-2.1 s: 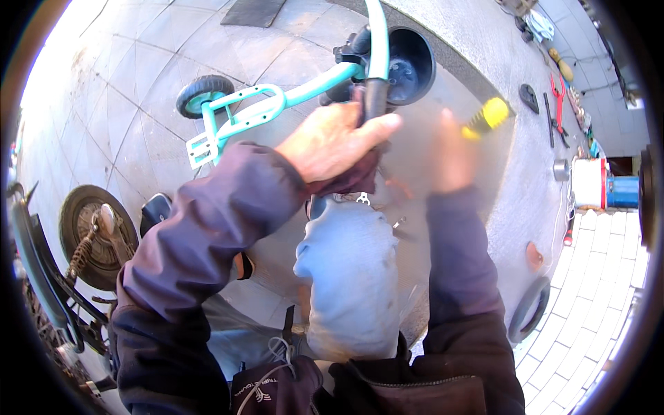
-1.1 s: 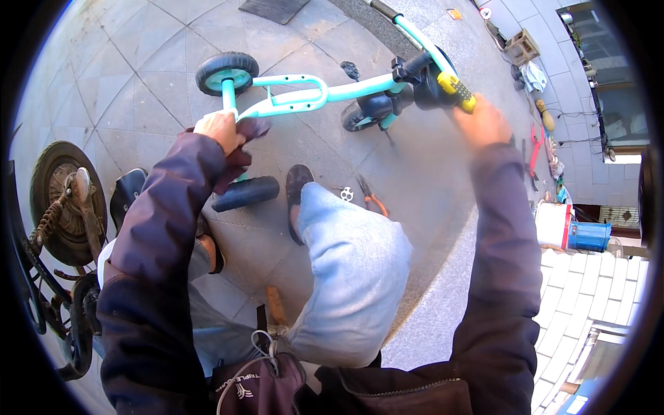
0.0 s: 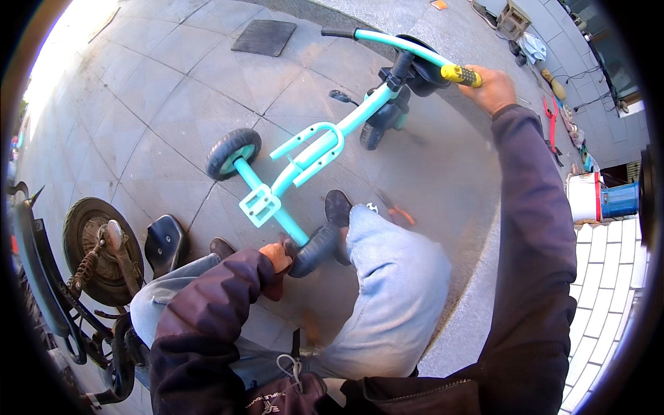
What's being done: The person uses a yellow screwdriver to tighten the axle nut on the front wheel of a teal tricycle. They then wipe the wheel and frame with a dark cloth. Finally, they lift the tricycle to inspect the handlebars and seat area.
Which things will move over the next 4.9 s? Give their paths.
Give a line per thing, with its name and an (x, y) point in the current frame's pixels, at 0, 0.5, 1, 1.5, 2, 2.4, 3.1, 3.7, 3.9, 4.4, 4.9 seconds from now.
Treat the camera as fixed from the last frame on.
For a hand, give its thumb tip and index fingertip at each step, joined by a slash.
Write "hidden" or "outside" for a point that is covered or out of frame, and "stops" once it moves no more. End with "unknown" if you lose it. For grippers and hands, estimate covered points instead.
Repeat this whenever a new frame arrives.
teal tricycle: (337, 133) (310, 151) (298, 158) (316, 136) (347, 97) (355, 89) (353, 94) (318, 134) stops
yellow-handled screwdriver: (465, 77) (418, 56) (408, 135) (372, 161) (381, 187) (408, 116) (413, 85) (395, 92) (393, 92) (395, 92) (401, 92)
dark maroon cloth: (278, 278) (287, 312) (336, 235) (351, 206) (356, 192) stops
left hand: (290, 260)/(282, 258) (299, 289)/(294, 284) (326, 227)/(309, 222) (357, 139)/(352, 147) (369, 103)/(331, 73) (365, 97)/(340, 78) (368, 103)/(343, 86) (347, 86)/(349, 94) (343, 80)/(349, 93) (341, 80)/(346, 93) (351, 83)/(353, 92)
right hand: (463, 85)/(461, 70) (417, 69)/(418, 50) (389, 151)/(394, 144) (364, 176)/(363, 171) (382, 193)/(387, 188) (383, 124)/(383, 128) (398, 71)/(388, 84) (372, 87)/(366, 95) (369, 88)/(364, 95) (371, 91)/(366, 99) (379, 90)/(372, 95)

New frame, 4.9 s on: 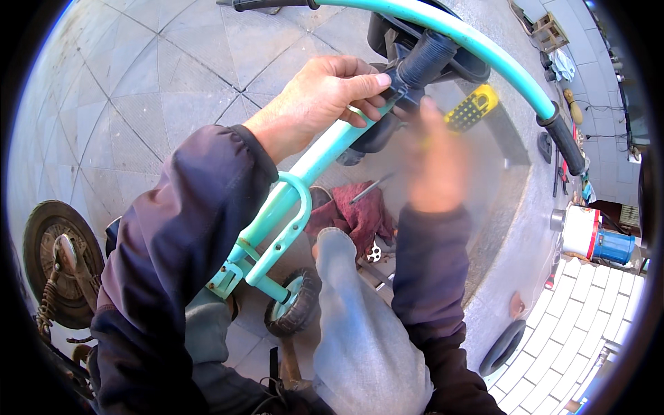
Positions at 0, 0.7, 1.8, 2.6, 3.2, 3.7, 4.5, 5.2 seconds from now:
teal tricycle: (316, 158) (300, 206) (331, 142) (297, 172) (272, 31) (258, 62) (251, 125) (242, 134)
yellow-handled screwdriver: (464, 114) (461, 108) (480, 119) (495, 23) (497, 101) (419, 123) (401, 126) (385, 204)
left hand: (389, 79)/(384, 91) (416, 84)/(390, 45) (334, 167)/(320, 149) (256, 214)/(242, 200) (190, 60)/(174, 55) (197, 92)/(185, 89) (200, 161)/(193, 155) (205, 156)/(185, 151)
right hand: (431, 100)/(413, 103) (423, 104)/(410, 107) (432, 109)/(439, 106) (460, 42)/(469, 34) (481, 74)/(468, 81) (409, 104)/(392, 108) (405, 135)/(412, 134) (395, 211)/(402, 204)

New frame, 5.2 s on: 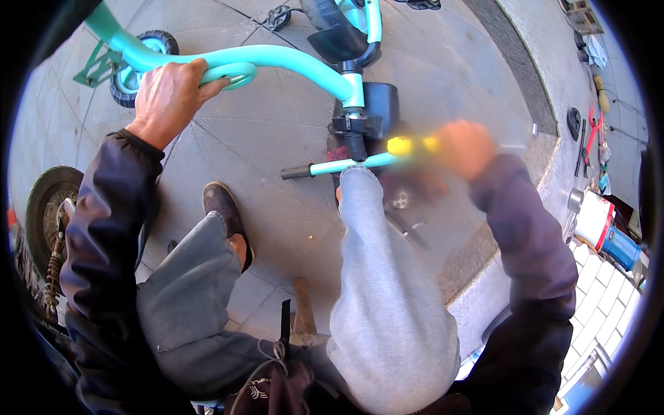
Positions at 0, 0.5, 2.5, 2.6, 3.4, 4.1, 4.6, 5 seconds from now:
teal tricycle: (265, 55) outside (239, 75) (240, 78) (218, 94) (202, 81) (200, 70) (184, 77)
yellow-handled screwdriver: (420, 146) (444, 122) (360, 112) (363, 113) (347, 98) (406, 134) (424, 134) (372, 252)
left hand: (219, 84)/(195, 82) (231, 12)/(198, 8) (233, 104)/(233, 98) (234, 107)/(235, 100) (233, 122)/(226, 120) (186, 153)/(181, 146) (180, 131)/(174, 129) (195, 138)/(192, 114)
right hand: (431, 155)/(439, 148) (470, 133)/(470, 125) (358, 126)/(371, 127) (358, 128)/(370, 128) (337, 111)/(341, 115) (386, 176)/(386, 187) (369, 177)/(388, 137) (347, 226)/(334, 188)

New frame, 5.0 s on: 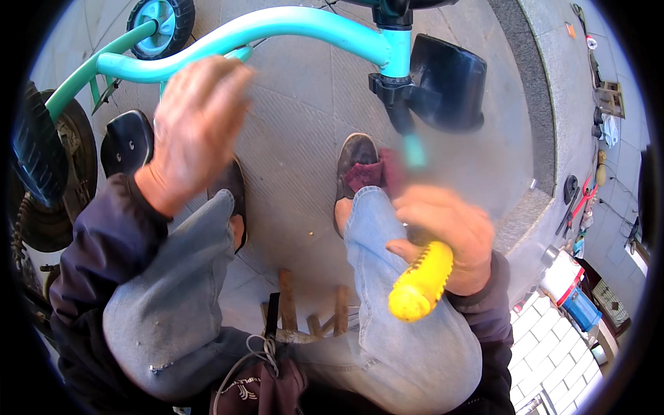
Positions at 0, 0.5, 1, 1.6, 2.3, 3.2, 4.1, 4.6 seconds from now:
teal tricycle: (265, 23) (277, 23) (270, 28) (264, 35) (281, 33) (311, 31) (301, 47) (298, 49)
yellow-handled screwdriver: (423, 278) (414, 302) (437, 306) (456, 308) (441, 311) (379, 304) (355, 305) (334, 311)
left hand: (238, 102)/(250, 72) (411, 104)/(385, 88) (414, 120)/(378, 87) (414, 132)/(385, 95) (412, 129)/(394, 99) (398, 111)/(376, 95) (373, 117)/(371, 99) (369, 114)/(367, 102)
right hand: (394, 247)/(405, 211) (384, 260)/(397, 228) (395, 265)/(409, 238) (407, 278)/(420, 255) (400, 272)/(411, 254) (367, 264)/(373, 241) (356, 257)/(355, 243) (344, 253)/(345, 240)

